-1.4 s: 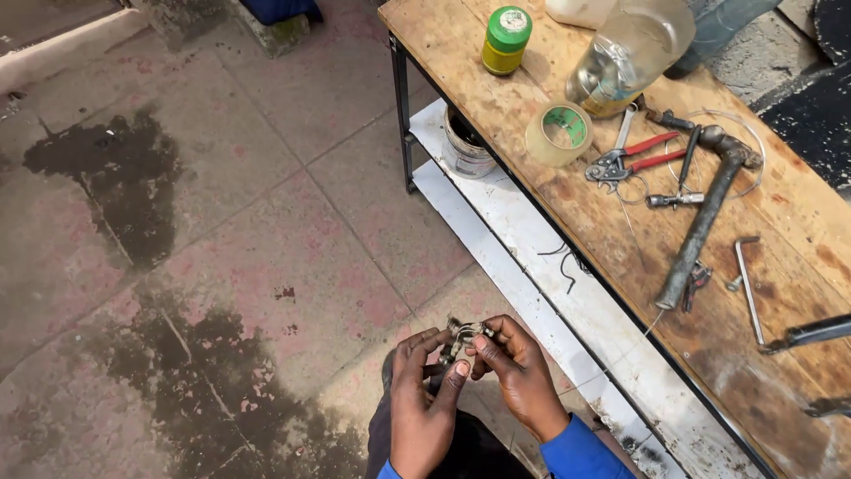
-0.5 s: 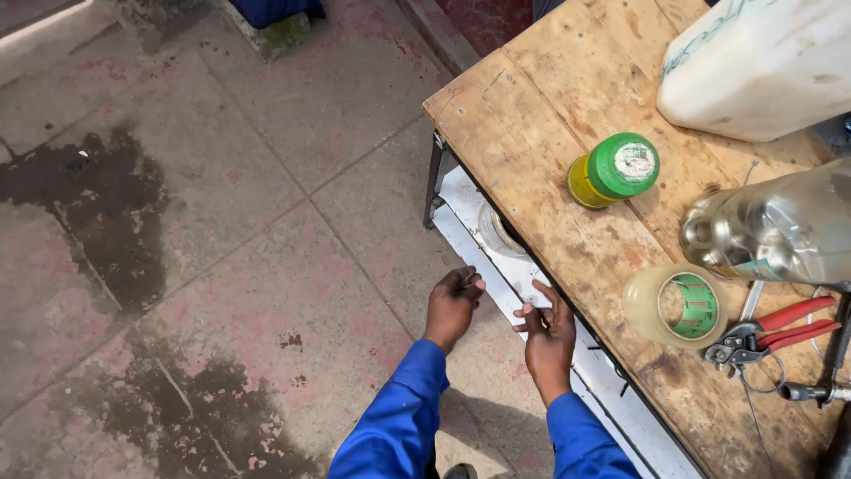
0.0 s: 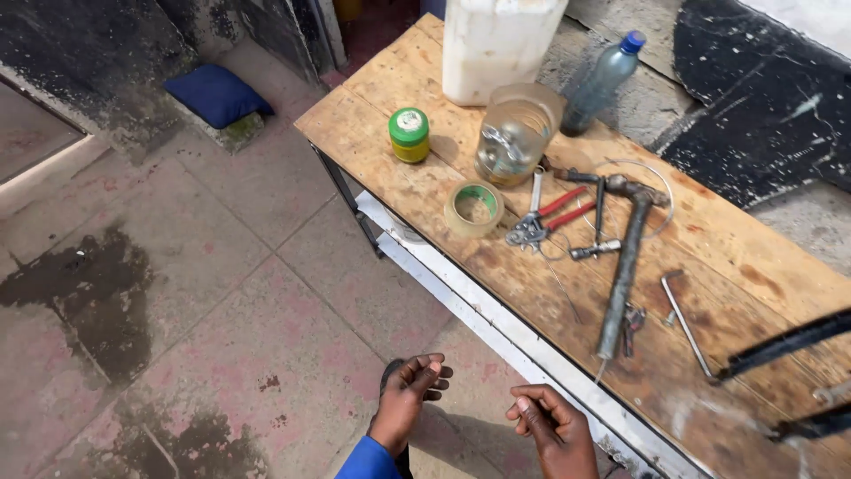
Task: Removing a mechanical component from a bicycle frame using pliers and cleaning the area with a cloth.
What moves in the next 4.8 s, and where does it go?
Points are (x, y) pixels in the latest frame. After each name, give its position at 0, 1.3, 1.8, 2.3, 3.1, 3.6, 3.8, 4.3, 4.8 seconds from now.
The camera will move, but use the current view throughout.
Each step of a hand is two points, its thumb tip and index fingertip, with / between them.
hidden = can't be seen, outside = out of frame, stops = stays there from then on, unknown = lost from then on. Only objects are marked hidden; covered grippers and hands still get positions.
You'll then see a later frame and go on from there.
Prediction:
left hand: (434, 360)/(444, 357) outside outside outside outside outside outside outside outside
right hand: (524, 400)/(510, 393) outside outside outside outside outside outside outside outside

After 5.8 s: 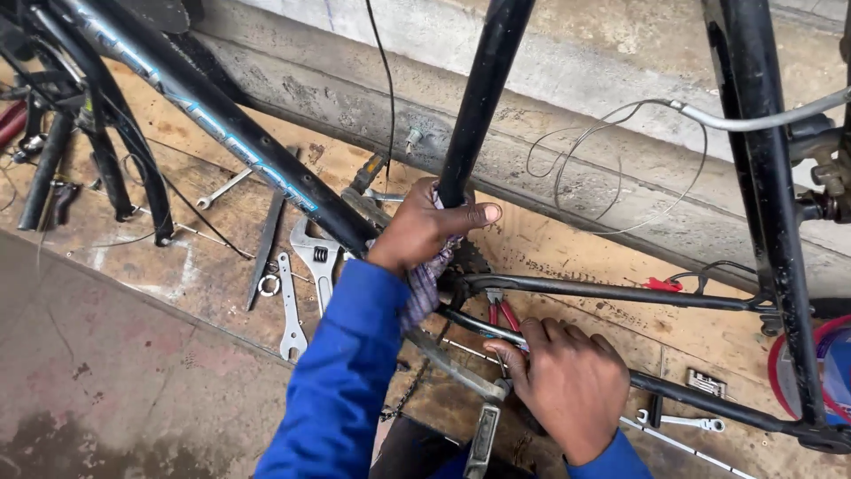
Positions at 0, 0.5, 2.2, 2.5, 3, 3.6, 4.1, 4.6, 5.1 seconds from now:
purple and white striped cloth: (428, 277) (398, 223) (416, 415) (467, 288) (329, 305) (322, 311) (314, 320) stops
dirty olive-grey rag: (527, 420) (527, 420) (527, 420) (527, 420) (527, 420) (585, 429) (537, 454) (372, 362) (426, 281)
left hand: (491, 219)/(469, 220) (514, 110)/(488, 101) (165, 407)/(300, 301) (217, 424)/(276, 305) (322, 329)/(298, 321) (342, 352)/(342, 343) (473, 460)/(483, 411) (360, 374)/(358, 353) (393, 280)/(426, 262)
right hand: (490, 341)/(533, 317) (493, 341)/(529, 326) (445, 452)/(430, 440) (442, 383)/(455, 343) (546, 409)/(547, 401) (613, 432)/(616, 446) (594, 434)/(584, 417) (591, 415)/(603, 394) (578, 371)/(589, 373)

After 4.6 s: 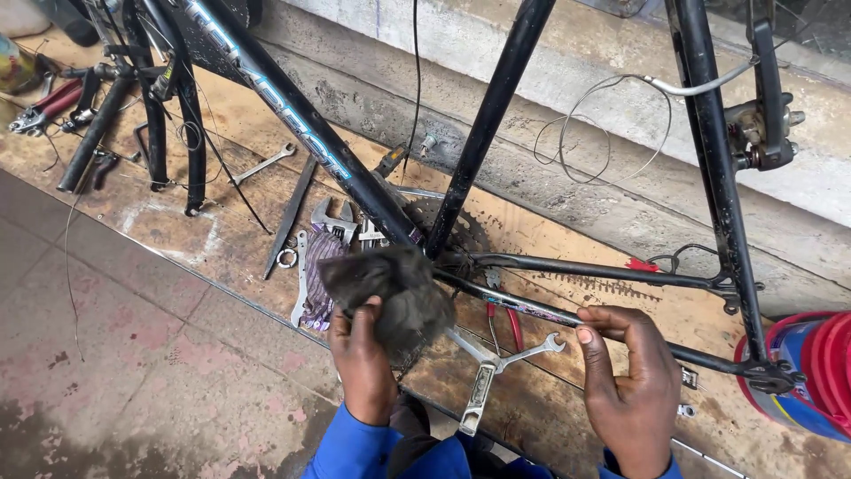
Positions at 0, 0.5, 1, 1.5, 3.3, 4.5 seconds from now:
dirty olive-grey rag: (392, 295) (445, 222) (484, 175) (475, 187) hidden (525, 114)
left hand: (383, 302)/(381, 286) (418, 220)/(444, 216) (487, 169)/(462, 159) (475, 194)/(444, 180) unknown
right hand: (581, 330)/(591, 314) (570, 313)/(579, 318) (571, 304)/(581, 323) stops

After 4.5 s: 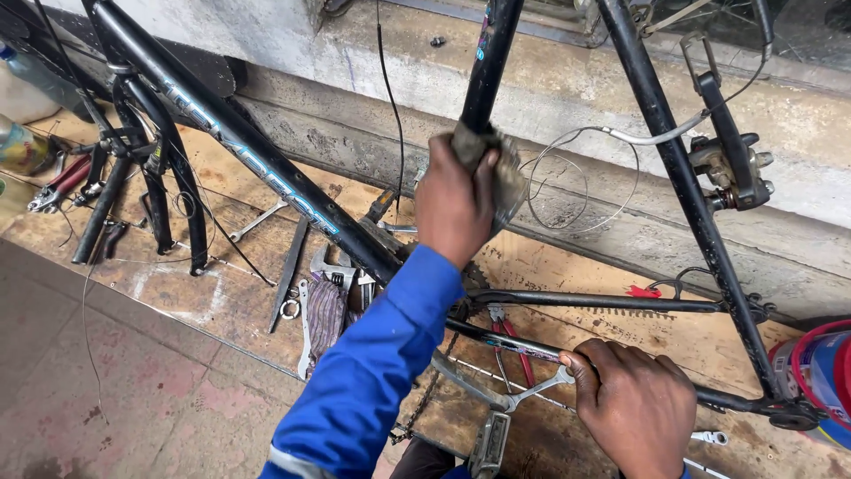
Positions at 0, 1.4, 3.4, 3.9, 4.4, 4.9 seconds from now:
dirty olive-grey rag: (492, 176) (318, 265) (260, 158) (209, 95) (370, 253) (385, 308)
left hand: (490, 159)/(462, 153) (315, 287)/(300, 251) (290, 156)/(228, 163) (192, 58)/(167, 95) (362, 219)/(347, 229) (409, 299)/(376, 299)
right hand: (572, 350)/(587, 365) (590, 362)/(600, 358) unknown

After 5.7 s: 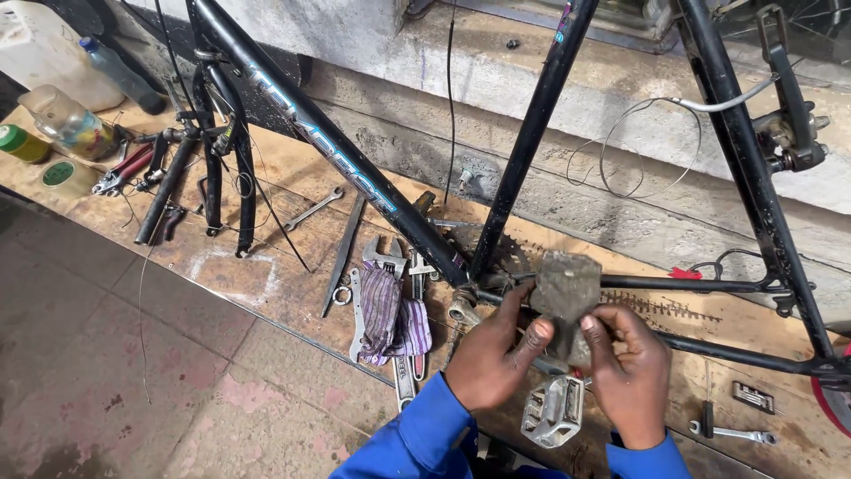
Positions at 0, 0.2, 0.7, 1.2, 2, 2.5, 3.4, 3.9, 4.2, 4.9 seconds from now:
dirty olive-grey rag: (565, 301) (516, 299) (521, 280) (500, 271) (518, 280) (526, 283) (518, 279) (552, 297) (545, 302) (560, 271)
left hand: (545, 326)/(537, 282) (526, 316)/(547, 341) (479, 314)/(471, 320) (478, 303)/(468, 323) (479, 302)/(470, 324) (476, 321)/(457, 317) (474, 313)/(469, 331) (475, 318)/(448, 311) (467, 315)/(449, 310) (475, 308)/(467, 323)
right hand: (579, 327)/(572, 317) (539, 320)/(535, 290) (492, 324)/(489, 293) (491, 301)/(488, 277) (492, 309)/(491, 279) (532, 321)/(498, 295) (530, 323)/(516, 310) (539, 346)/(527, 319) (563, 348)/(538, 340) (549, 303)/(559, 309)

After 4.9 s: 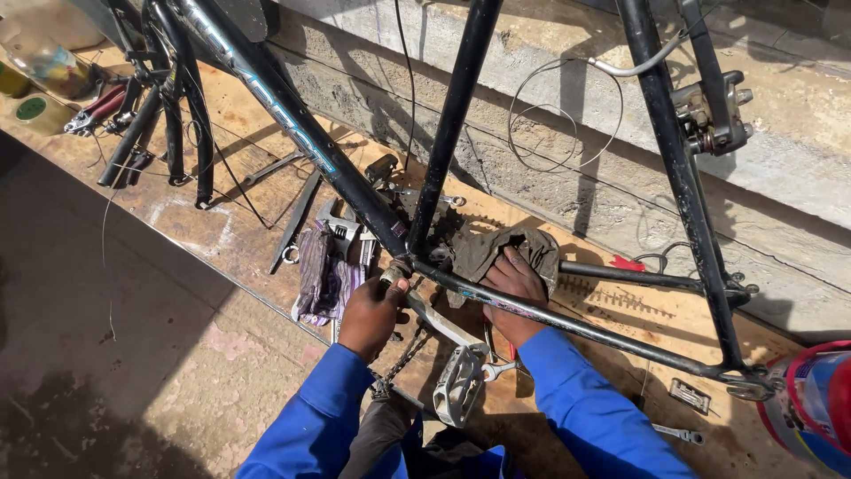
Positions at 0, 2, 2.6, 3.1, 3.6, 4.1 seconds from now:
dirty olive-grey rag: (503, 259) outside (737, 335) (697, 407) outside outside
left hand: (404, 289)/(399, 303) (403, 298)/(384, 288) (402, 287)/(384, 285) (409, 311)/(403, 339) (462, 401)/(521, 345) (455, 353)/(469, 291)
right hand: (490, 291)/(499, 298) (848, 437)/outside (739, 358)/(727, 338) unknown

